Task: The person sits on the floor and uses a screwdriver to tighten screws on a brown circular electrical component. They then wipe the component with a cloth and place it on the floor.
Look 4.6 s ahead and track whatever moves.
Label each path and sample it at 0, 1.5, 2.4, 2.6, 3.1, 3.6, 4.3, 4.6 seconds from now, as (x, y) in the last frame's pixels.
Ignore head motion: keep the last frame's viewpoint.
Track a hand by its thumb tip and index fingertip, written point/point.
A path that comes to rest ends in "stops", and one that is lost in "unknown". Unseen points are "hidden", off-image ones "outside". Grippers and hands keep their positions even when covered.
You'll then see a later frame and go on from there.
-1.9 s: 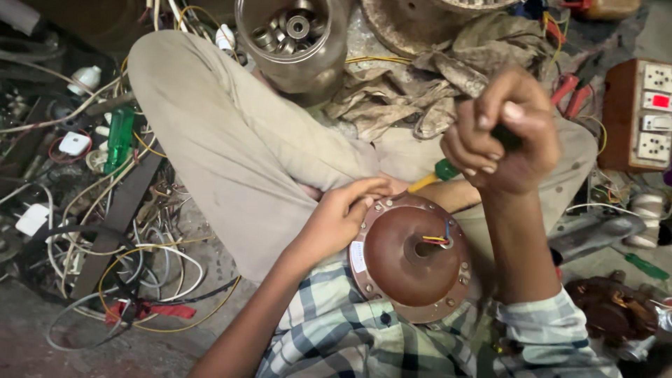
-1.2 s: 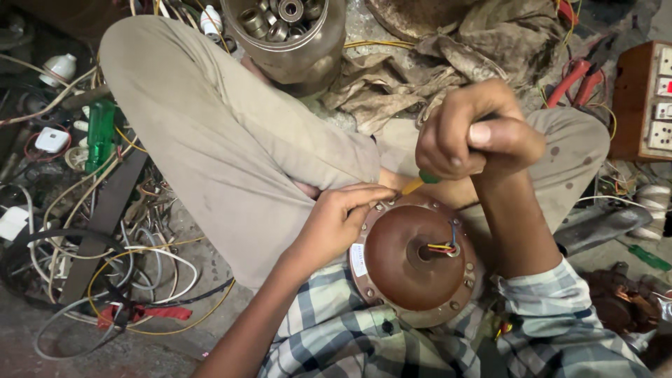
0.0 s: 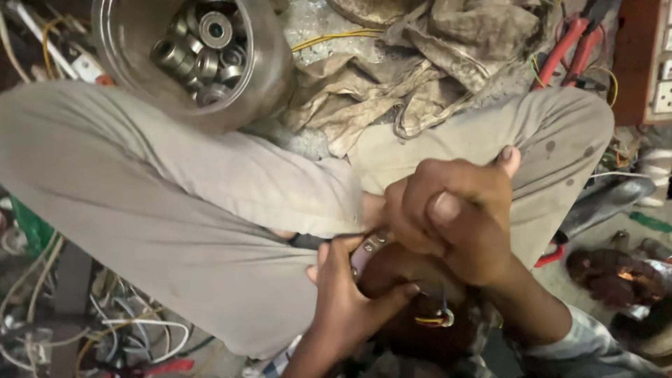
brown round fan motor: (412, 286) (473, 244) (485, 238) (488, 240) (485, 239) (486, 243) (485, 238) (492, 243)
green-handled screwdriver with yellow shaft: hidden (608, 226) outside outside outside outside outside outside
left hand: (413, 292)/(366, 235) (431, 176)/(422, 157) (542, 230)/(516, 165) (549, 229)/(534, 170) (542, 223)/(538, 174) (540, 226)/(511, 165) (536, 219)/(494, 167) (546, 227)/(512, 166)
right hand: (442, 196)/(426, 229) outside/(666, 154) outside outside outside outside/(654, 209) outside outside

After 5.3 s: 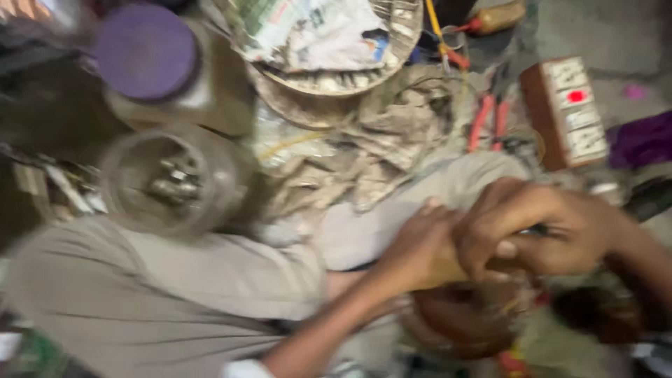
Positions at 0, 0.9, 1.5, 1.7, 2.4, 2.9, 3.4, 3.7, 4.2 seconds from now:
brown round fan motor: (467, 310) (459, 291) (456, 310) (451, 305) (469, 325) (467, 312) (447, 290) (352, 241) (312, 211)
green-handled screwdriver with yellow shaft: (536, 229) (499, 253) outside (511, 344) stops
dirty beige cloth: (373, 152) (373, 152) (373, 152) (373, 152) (373, 152) (373, 152) (373, 152) (373, 152) (463, 154)
left hand: (496, 281)/(479, 225) (480, 287)/(444, 227) (443, 315)/(470, 281) (444, 296)/(461, 284) (467, 325)/(471, 277) (483, 320)/(453, 244) (437, 245)/(451, 217) (309, 198)/(376, 199) (296, 185)/(355, 180)
right hand: (482, 253)/(479, 282) (567, 253)/(530, 252) (642, 348)/(631, 341) (541, 303)/(553, 300) (552, 312)/(561, 306) (544, 315)/(553, 311) (546, 305)/(559, 305) (517, 179)/(532, 166) (471, 209)/(488, 160)

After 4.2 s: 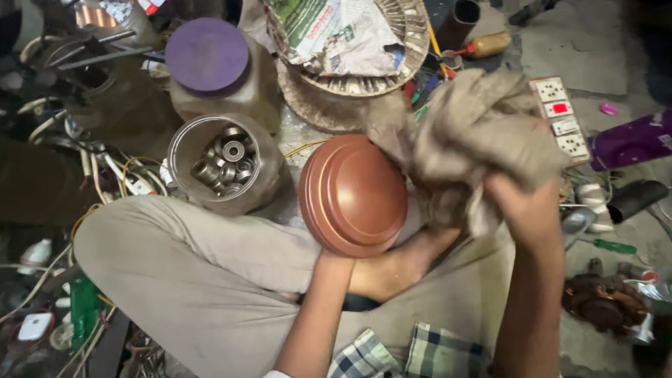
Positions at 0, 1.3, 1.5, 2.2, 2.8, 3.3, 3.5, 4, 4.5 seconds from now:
brown round fan motor: (353, 195) hidden hidden (351, 188) (394, 227) (495, 235) stops
dirty beige cloth: (478, 136) (379, 178) (378, 174) (354, 157) stops
heavy steel wedge-shaped hammer head: (575, 224) (518, 204) (502, 198) (580, 170) (554, 284) (577, 296) stops
left hand: (339, 173)/(388, 169) (343, 181)/(378, 173) (346, 180)/(381, 173) (356, 179)/(384, 170) (362, 191)/(381, 173) (542, 228)/(539, 190) (527, 241)/(547, 207) (531, 251)/(505, 208) (525, 248)/(531, 192)
right hand: (489, 178)/(499, 137) (596, 222)/(610, 213) (457, 195)/(474, 175) (429, 196)/(453, 162) (540, 271)/(575, 261) (544, 240)/(540, 218) (539, 235)/(535, 215) (544, 235)/(537, 219) (544, 235)/(537, 221)

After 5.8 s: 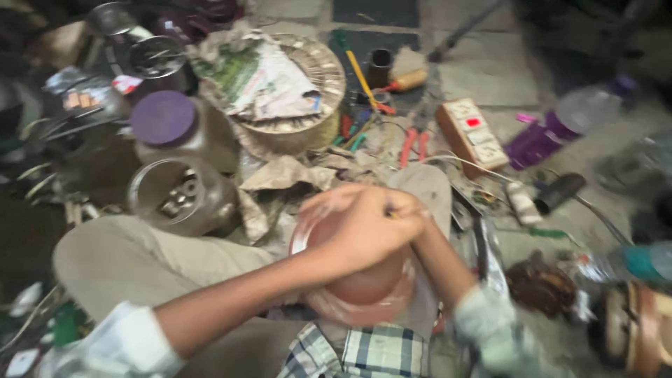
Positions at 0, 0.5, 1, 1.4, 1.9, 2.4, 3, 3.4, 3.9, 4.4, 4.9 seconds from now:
brown round fan motor: (355, 257) (391, 123) (405, 156) (392, 173) (397, 194) (397, 213) (399, 205) (401, 209) (404, 209) (408, 200) (411, 204)
left hand: (419, 222)/(391, 238) (431, 61)/(422, 76) (422, 66)/(406, 90) (414, 99)/(397, 120) (429, 133)/(409, 152) (430, 165)/(411, 184) (436, 180)/(420, 175) (413, 194)/(411, 180) (428, 208)/(398, 169) (405, 190)/(407, 175) (400, 193)/(403, 181)
right hand: (384, 185)/(380, 170) (314, 279)/(301, 275) (363, 253)/(346, 253) (380, 248)/(361, 245) (446, 239)/(422, 215) (465, 208)/(455, 187) (447, 213)/(450, 196) (448, 215)/(449, 198) (450, 214)/(452, 198) (447, 206)/(455, 192) (445, 210)/(457, 196)

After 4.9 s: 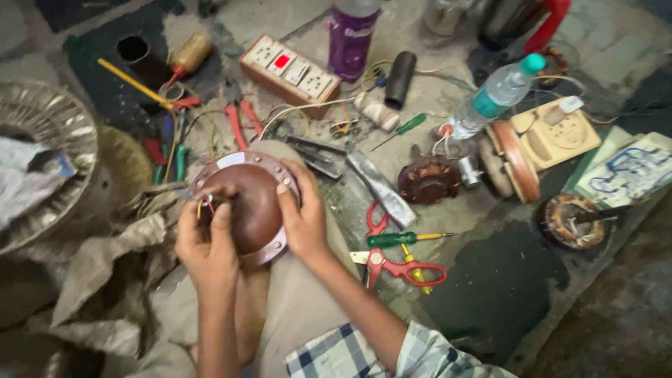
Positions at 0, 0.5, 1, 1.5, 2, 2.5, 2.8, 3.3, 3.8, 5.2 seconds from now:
left hand: (223, 207)/(217, 192) (224, 206)/(210, 186) (218, 203)/(211, 184) (195, 114)/(223, 105) (251, 242)/(235, 202) (287, 254)/(268, 217) (212, 249)/(199, 235) (216, 241)/(194, 222) stops
right hand: (284, 186)/(286, 162) (283, 187)/(285, 163) (287, 187)/(287, 162) (204, 285)/(230, 202) (136, 106)/(132, 77) (203, 95)/(202, 89) (247, 138)/(249, 145) (289, 147)/(267, 148) (298, 142)/(269, 146) (298, 143)/(272, 148)

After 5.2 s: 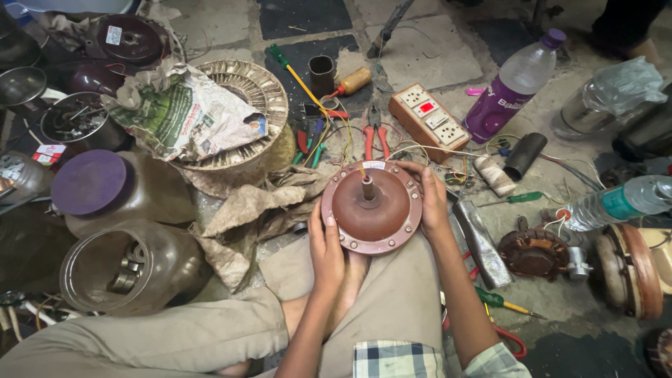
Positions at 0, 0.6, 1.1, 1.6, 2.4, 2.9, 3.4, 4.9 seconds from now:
brown round fan motor: (372, 207) (372, 207) (377, 210) (372, 256) hidden hidden hidden hidden
dirty beige cloth: (257, 210) (257, 210) (257, 210) (257, 210) (257, 210) (257, 210) (272, 223) (247, 230)
left hand: (330, 217)/(323, 199) (331, 218)/(322, 200) (333, 216)/(325, 199) (320, 230)/(323, 208) (269, 257)/(286, 249) (270, 254)/(283, 246) (302, 216)/(284, 204) (286, 223)/(257, 208)
right hand: (429, 167)/(401, 164) (425, 169)/(403, 165) (436, 186)/(417, 176) (422, 253)/(395, 244) unknown

